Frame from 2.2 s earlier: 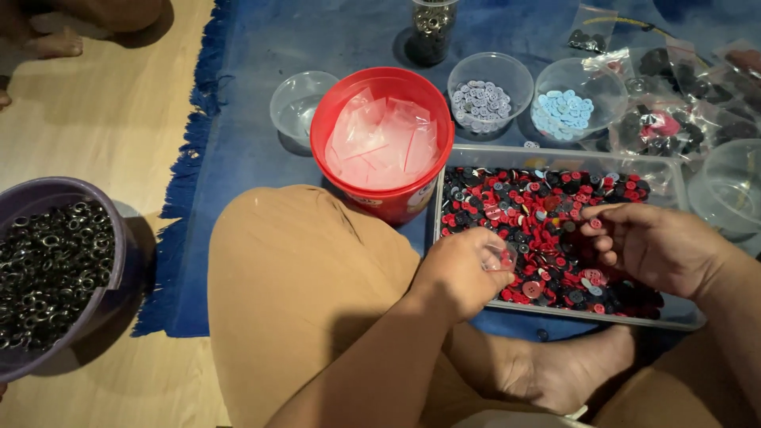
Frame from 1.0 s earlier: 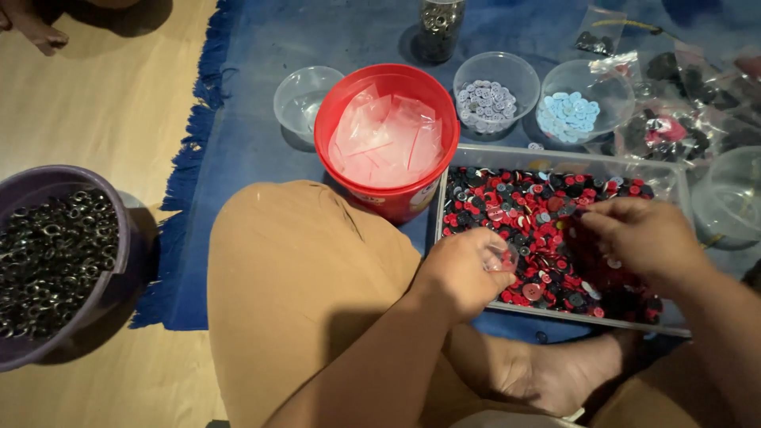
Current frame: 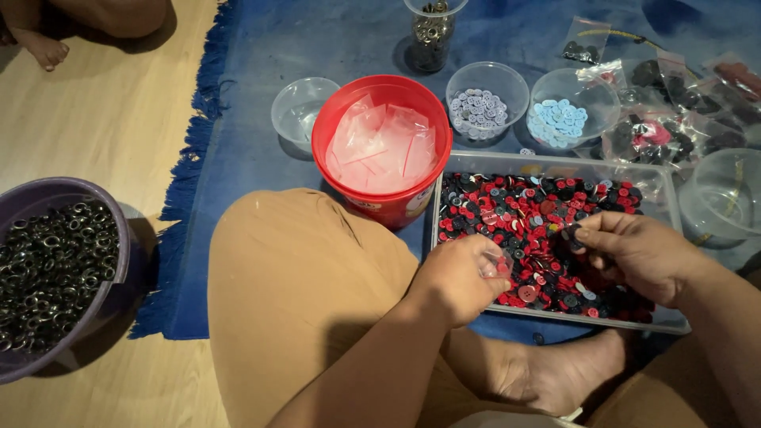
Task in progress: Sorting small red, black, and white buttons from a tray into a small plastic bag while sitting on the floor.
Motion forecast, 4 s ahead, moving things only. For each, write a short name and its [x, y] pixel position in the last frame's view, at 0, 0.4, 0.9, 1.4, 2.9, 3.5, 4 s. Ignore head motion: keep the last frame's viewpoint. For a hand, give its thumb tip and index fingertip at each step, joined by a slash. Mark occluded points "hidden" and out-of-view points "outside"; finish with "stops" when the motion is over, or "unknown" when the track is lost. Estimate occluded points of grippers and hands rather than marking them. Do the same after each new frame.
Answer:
dark button: [572, 233] [490, 260] hidden hidden hidden hidden hidden
right hand: [583, 235]/[578, 238] [505, 264]/[494, 265] [524, 250]/[516, 250] [546, 260]/[531, 241] [506, 261]/[498, 260] [578, 231]/[568, 228] [581, 264]/[575, 260]

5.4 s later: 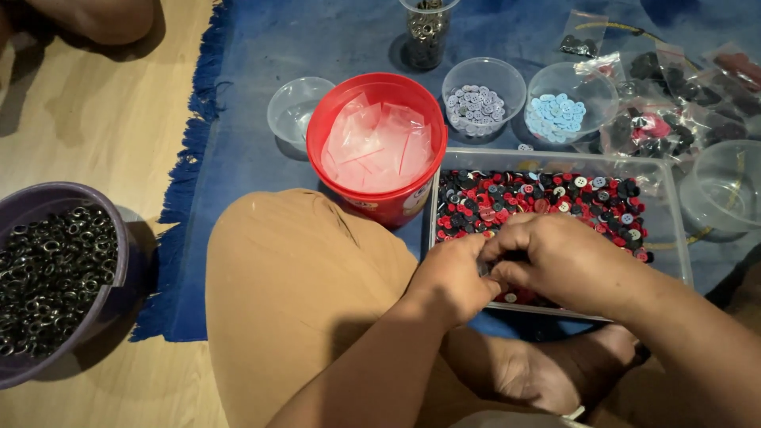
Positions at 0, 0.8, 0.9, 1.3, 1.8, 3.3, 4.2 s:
left hand: [489, 285]/[485, 264] [497, 275]/[495, 250] [497, 273]/[493, 246] [497, 277]/[492, 248] [496, 276]/[495, 250] stops
right hand: [505, 277]/[491, 265] [538, 227]/[527, 218] [557, 238]/[544, 233] [556, 248]/[554, 233] [518, 264]/[509, 254] [535, 263]/[526, 248] [593, 218]/[585, 213]

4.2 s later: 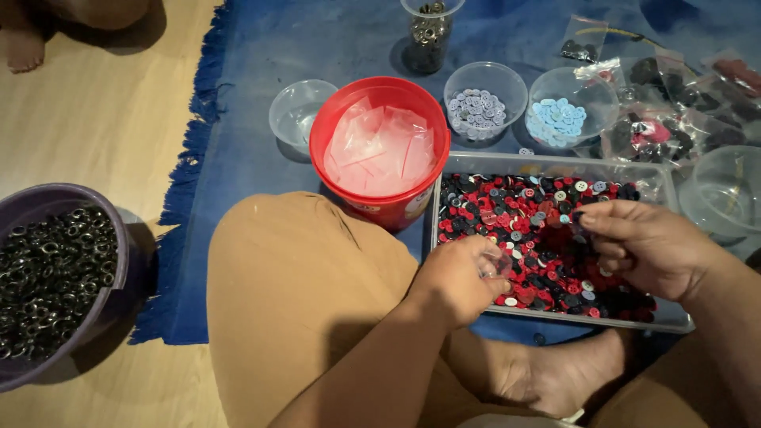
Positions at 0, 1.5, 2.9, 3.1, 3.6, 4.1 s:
right hand: [593, 222]/[585, 217] [599, 245]/[590, 243] [611, 237]/[604, 221] [603, 245]/[591, 245] [561, 238]/[555, 240] [551, 242]/[542, 240]

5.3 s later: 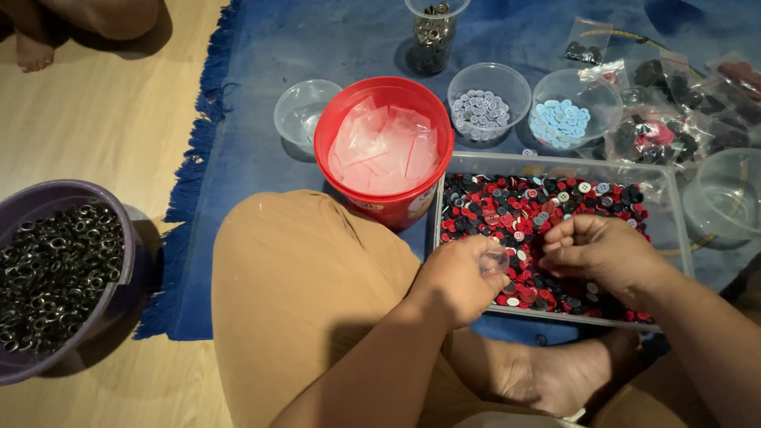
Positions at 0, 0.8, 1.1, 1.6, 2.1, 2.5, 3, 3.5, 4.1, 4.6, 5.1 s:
small clear zip bag with dark buttons: [493, 262] [486, 268] [491, 255] [501, 261] [571, 184] [666, 81] stops
small clear zip bag: hidden hidden hidden hidden hidden hidden [381, 120] [494, 224] [497, 245] [509, 233] [495, 245]
small clear zip bag: hidden hidden hidden hidden hidden hidden hidden [487, 218] [509, 267] [531, 270] [504, 285]
left hand: [496, 281]/[499, 255] [493, 283]/[493, 267] [488, 261]/[482, 207] [489, 254]/[492, 259] [508, 178]/[513, 164] [378, 186]/[375, 184] [382, 149]/[381, 139] [510, 257]/[515, 228] [501, 249]/[489, 256] [495, 250]/[492, 246] [504, 255]/[495, 246]
right hand: [554, 259]/[550, 243] [492, 271]/[480, 269] [502, 259]/[490, 236] [522, 262]/[521, 267] [605, 164]/[611, 157] [639, 183]/[648, 160] [596, 216]/[594, 198] [514, 230]/[511, 232] [514, 273]/[507, 225] [513, 252]/[507, 211] [500, 276]/[493, 221]

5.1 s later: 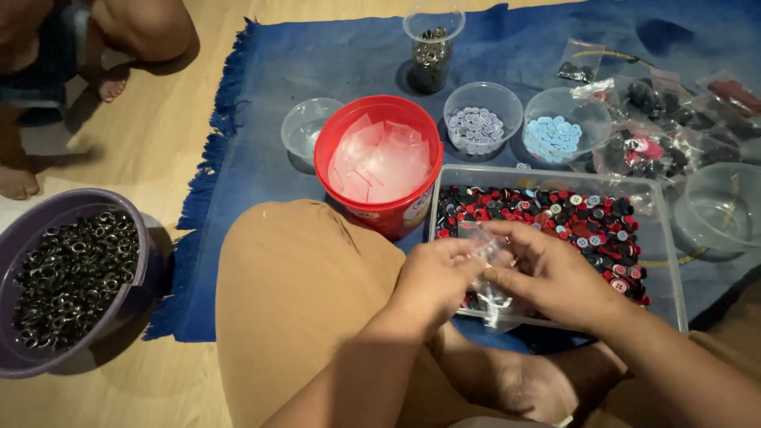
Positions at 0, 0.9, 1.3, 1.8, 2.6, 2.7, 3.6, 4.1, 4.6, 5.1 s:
small clear zip bag: [485, 252] [481, 255] [479, 257] [457, 249] [468, 257] [469, 258] [481, 270] [475, 269] [482, 279] [489, 286]
small clear zip bag: [493, 291] [499, 264] [474, 228] [471, 264] [552, 208] stops
left hand: [493, 262]/[486, 254] [494, 271]/[481, 260] [505, 280]/[487, 256] [481, 264]/[465, 234] [488, 271]/[476, 245] [488, 274]/[479, 249] [498, 291]/[492, 264] [485, 287]/[478, 258] [495, 289]/[485, 285] [495, 300]/[492, 285]
right hand: [488, 281]/[482, 229] [502, 260]/[492, 247] [503, 243]/[484, 247] [497, 292]/[480, 243] [558, 271]/[551, 253] [548, 275]/[550, 260] [534, 255]/[536, 247] [491, 267]/[480, 263] [495, 274]/[483, 273] [512, 296]/[489, 294]

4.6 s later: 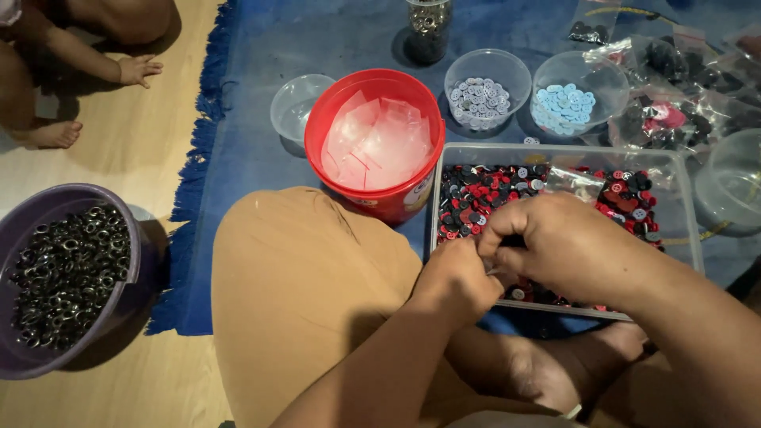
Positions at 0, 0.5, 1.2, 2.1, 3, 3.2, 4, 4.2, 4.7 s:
small clear zip bag: [490, 266] [498, 273] hidden [481, 242] [486, 218] [482, 213] [477, 241] [479, 222] [481, 226]
left hand: [504, 276]/[494, 272] [504, 288]/[501, 272] [486, 262]/[493, 248] [477, 256]/[480, 235] [475, 242]/[473, 235] [477, 230]/[473, 221] [477, 250]/[472, 241] [474, 240]/[477, 226] [494, 245]/[472, 209]
right hand: [504, 261]/[492, 261] [524, 284]/[499, 283] [511, 272]/[501, 273] [495, 244]/[491, 244] [502, 224]/[502, 210] [507, 211]/[501, 205] [496, 243]/[471, 203] [502, 224]/[491, 190] [515, 292]/[492, 268]

